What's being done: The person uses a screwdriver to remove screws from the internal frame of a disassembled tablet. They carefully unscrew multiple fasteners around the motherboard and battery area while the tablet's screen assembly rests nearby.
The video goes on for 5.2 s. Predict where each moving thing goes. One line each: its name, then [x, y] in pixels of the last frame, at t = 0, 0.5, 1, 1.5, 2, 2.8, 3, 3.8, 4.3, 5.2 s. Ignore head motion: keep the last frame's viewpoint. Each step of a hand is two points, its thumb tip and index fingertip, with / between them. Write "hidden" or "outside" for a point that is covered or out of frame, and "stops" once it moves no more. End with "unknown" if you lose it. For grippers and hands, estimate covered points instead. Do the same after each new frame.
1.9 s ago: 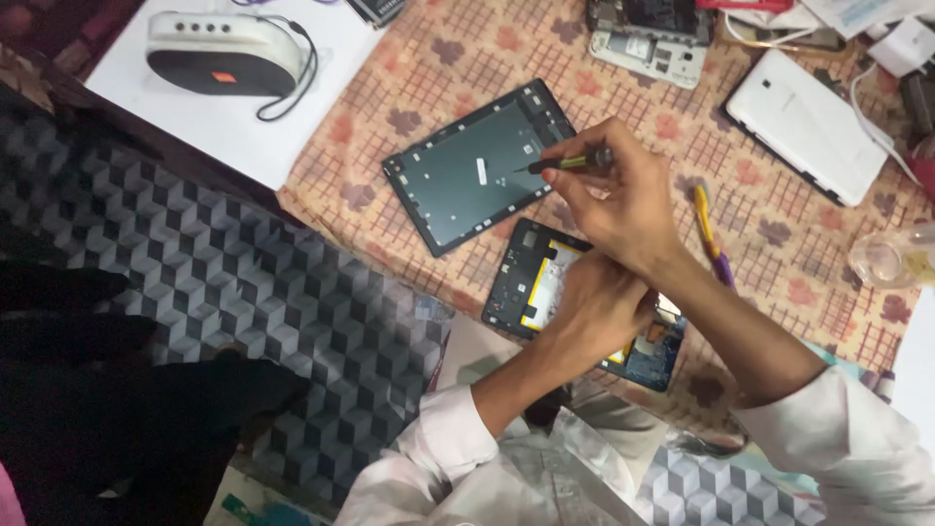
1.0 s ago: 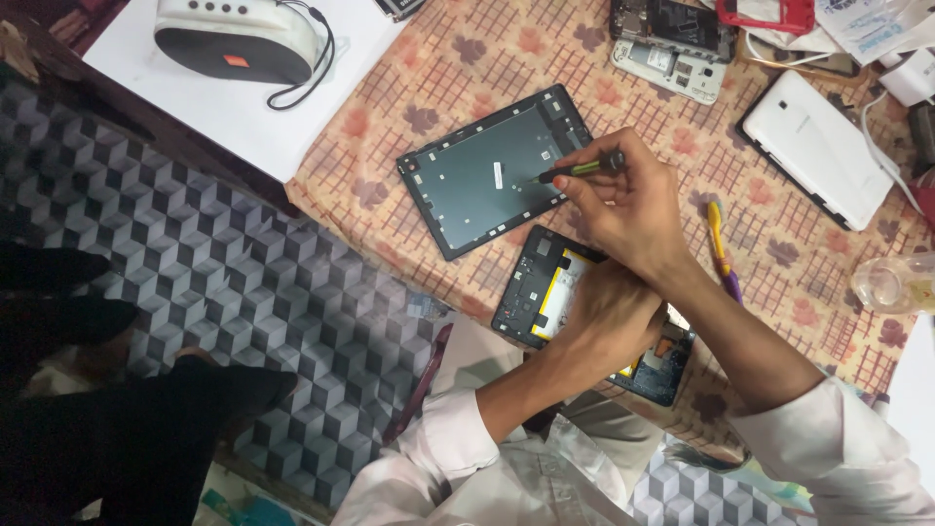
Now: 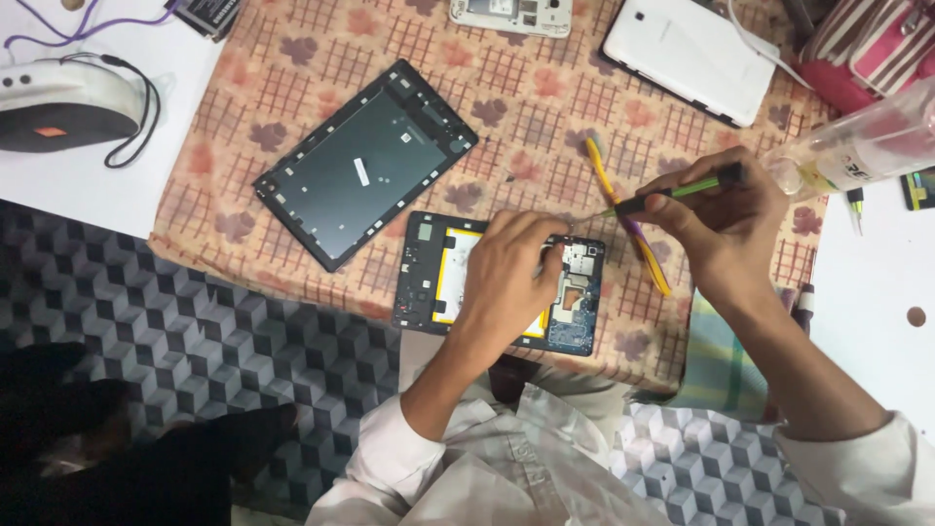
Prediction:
black and green precision screwdriver: [673, 193] [659, 208] [655, 210] [658, 210] [653, 222] [652, 238] [655, 234] [637, 238] [635, 237] [649, 231]
left hand: [557, 248]/[562, 230] [591, 250]/[571, 222] [584, 246]/[572, 229] [572, 249]/[566, 232] [567, 244]/[564, 230] [565, 254]/[557, 228] [563, 243]/[552, 208] [546, 246]/[550, 207] [543, 245]/[555, 213] [563, 248]/[557, 238]
right hand: [653, 198]/[682, 188] [649, 213]/[670, 200] [642, 217]/[661, 201] [647, 215]/[664, 201] [642, 226]/[666, 216] [630, 241]/[660, 237] [638, 237]/[666, 230] [622, 243]/[647, 233] [619, 243]/[646, 231] [633, 234]/[656, 224]

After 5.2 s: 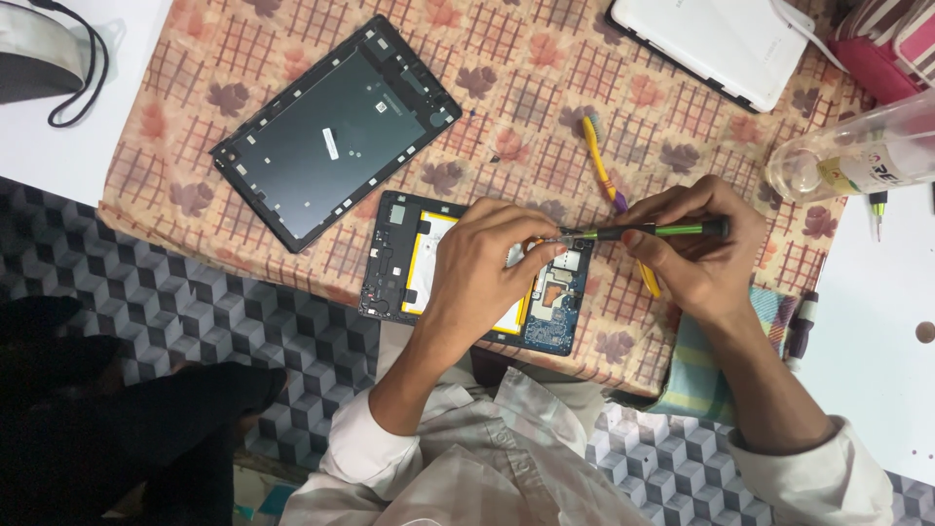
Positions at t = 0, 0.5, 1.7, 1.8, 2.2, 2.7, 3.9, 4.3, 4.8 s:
black and green precision screwdriver: [656, 229] [653, 233] [612, 263] [608, 262] [635, 231] [632, 230] [628, 200] [630, 200] [668, 201]
left hand: [557, 247]/[551, 234] [558, 248]/[552, 235] [551, 252]/[556, 237] [552, 250]/[558, 237] [561, 261]/[556, 235] [519, 239]/[550, 205] [528, 232]/[540, 213] [543, 232]/[548, 213] [552, 236]/[558, 218]
right hand: [637, 232]/[665, 223] [636, 236]/[665, 225] [648, 263]/[587, 247] [655, 262]/[584, 245] [606, 255]/[684, 222] [598, 251]/[677, 204] [601, 220]/[677, 168] [599, 222]/[678, 165] [624, 219]/[723, 169]

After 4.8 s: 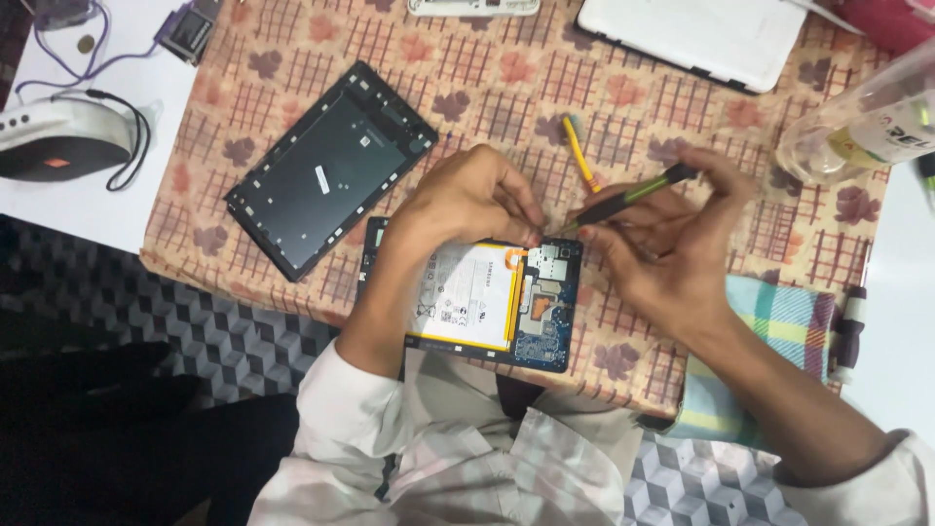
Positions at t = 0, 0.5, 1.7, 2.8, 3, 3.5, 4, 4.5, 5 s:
black and green precision screwdriver: [630, 196] [605, 207] [550, 234] hidden hidden [546, 227] [551, 215] [548, 208] [527, 225]
left hand: [531, 242]/[538, 225] [513, 230]/[535, 218] [502, 250]/[502, 197] [505, 250]/[508, 203] [503, 253]/[506, 197] [507, 257]/[491, 178] [504, 258]/[476, 161] [506, 255]/[467, 157] [509, 260]/[467, 161]
right hand: [595, 219]/[672, 157] [581, 231]/[642, 181] [544, 247]/[542, 207] [542, 245]/[544, 187] [522, 255]/[529, 186] [535, 261]/[537, 220] [534, 251]/[543, 203] [532, 248]/[573, 193] [529, 242]/[524, 191]

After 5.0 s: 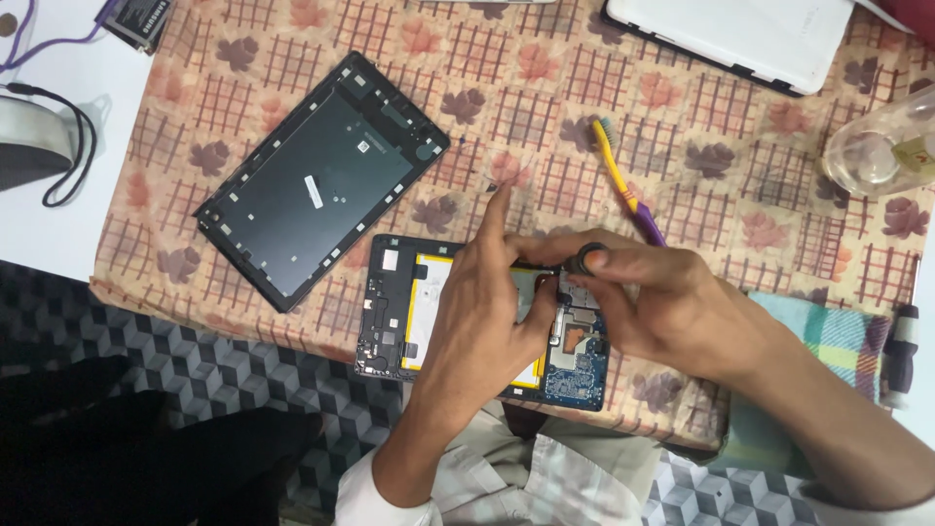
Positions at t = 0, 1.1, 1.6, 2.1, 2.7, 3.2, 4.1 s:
black and green precision screwdriver: [580, 263] [604, 239] [596, 256] [595, 248] [608, 249] [593, 268] [609, 241]
left hand: [545, 291]/[499, 183] [547, 289]/[505, 183] [542, 295]/[503, 188] [543, 292]/[512, 206] [588, 432]/[556, 427] [597, 447]/[561, 450] [596, 435]/[559, 452]
right hand: [576, 277]/[584, 230] [579, 271]/[629, 170] [577, 289]/[576, 246] [566, 267]/[701, 195] [599, 270]/[645, 222] [573, 280]/[616, 257] [597, 262]/[656, 223]

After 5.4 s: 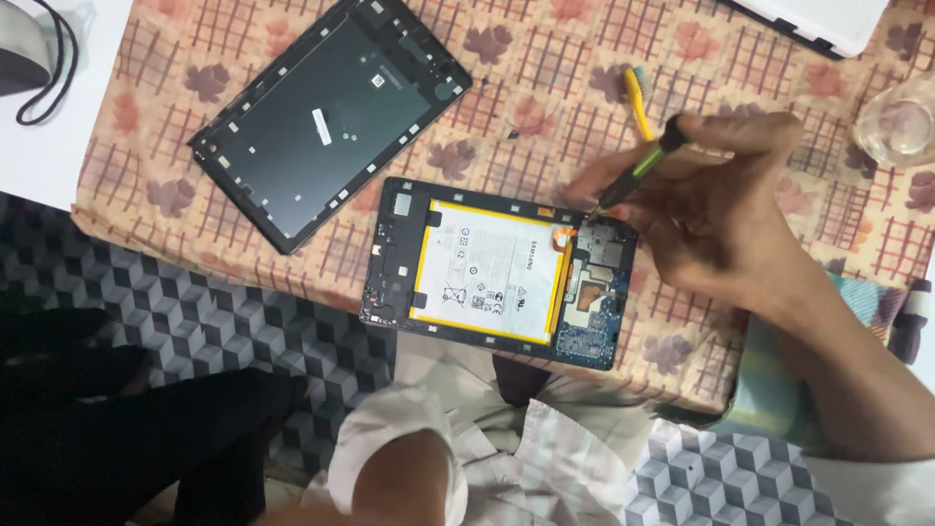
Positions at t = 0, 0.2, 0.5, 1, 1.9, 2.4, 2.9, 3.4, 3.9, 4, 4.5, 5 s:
black and green precision screwdriver: [638, 171] [623, 190] [625, 183] [630, 189] [623, 208] [623, 203] [626, 190] [643, 195] [633, 191] [640, 187] [636, 193] [625, 191]
left hand: [590, 403]/[561, 370] [598, 400]/[562, 374] [613, 407]/[566, 391] [614, 305]/[544, 308] [550, 255]/[553, 236] [548, 256]/[560, 225] [548, 259]/[560, 233] [542, 255]/[551, 234] [547, 255]/[557, 232] [547, 255]/[559, 232] [548, 256]/[560, 233] [556, 258]/[570, 230]
right hand: [624, 199]/[689, 115] [599, 211]/[683, 150] [617, 213]/[675, 155] [610, 220]/[688, 146] [621, 230]/[616, 161] [623, 226]/[609, 201] [619, 222]/[674, 140] [630, 226]/[672, 132] [624, 225]/[699, 148] [625, 227]/[708, 151] [614, 235]/[666, 135] [603, 231]/[648, 169]

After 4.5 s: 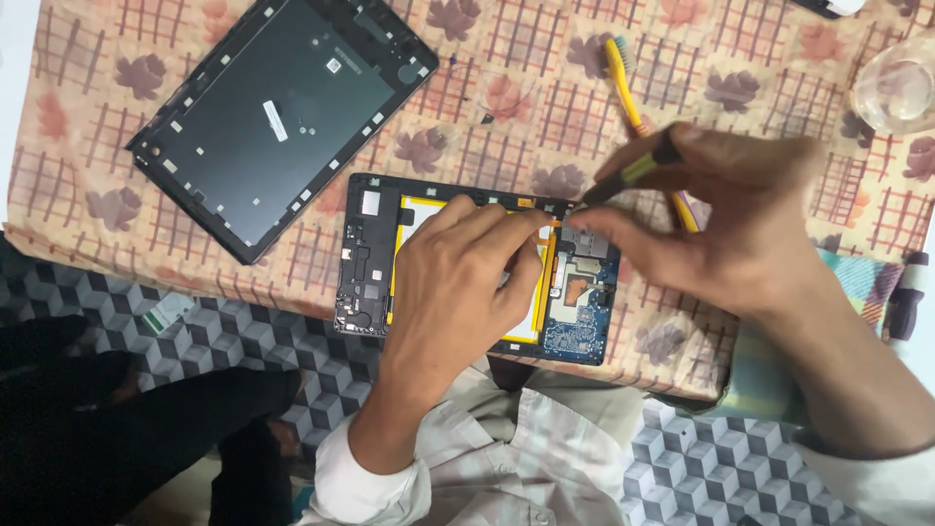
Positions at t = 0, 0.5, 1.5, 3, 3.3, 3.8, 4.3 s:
black and green precision screwdriver: [628, 174] [615, 169] [608, 156] [677, 157] [700, 120] [620, 207] [612, 227]
left hand: [529, 243]/[541, 216] [538, 246]/[553, 213] [530, 276]/[572, 204] [542, 289]/[561, 236] [545, 215]/[529, 207] [551, 218]/[531, 219] [556, 221]/[533, 218]
right hand: [603, 219]/[666, 107] [590, 213]/[643, 146] [599, 193]/[655, 104] [626, 152]/[710, 97] [673, 181]/[767, 61] [595, 230]/[612, 195] [599, 240]/[607, 222]

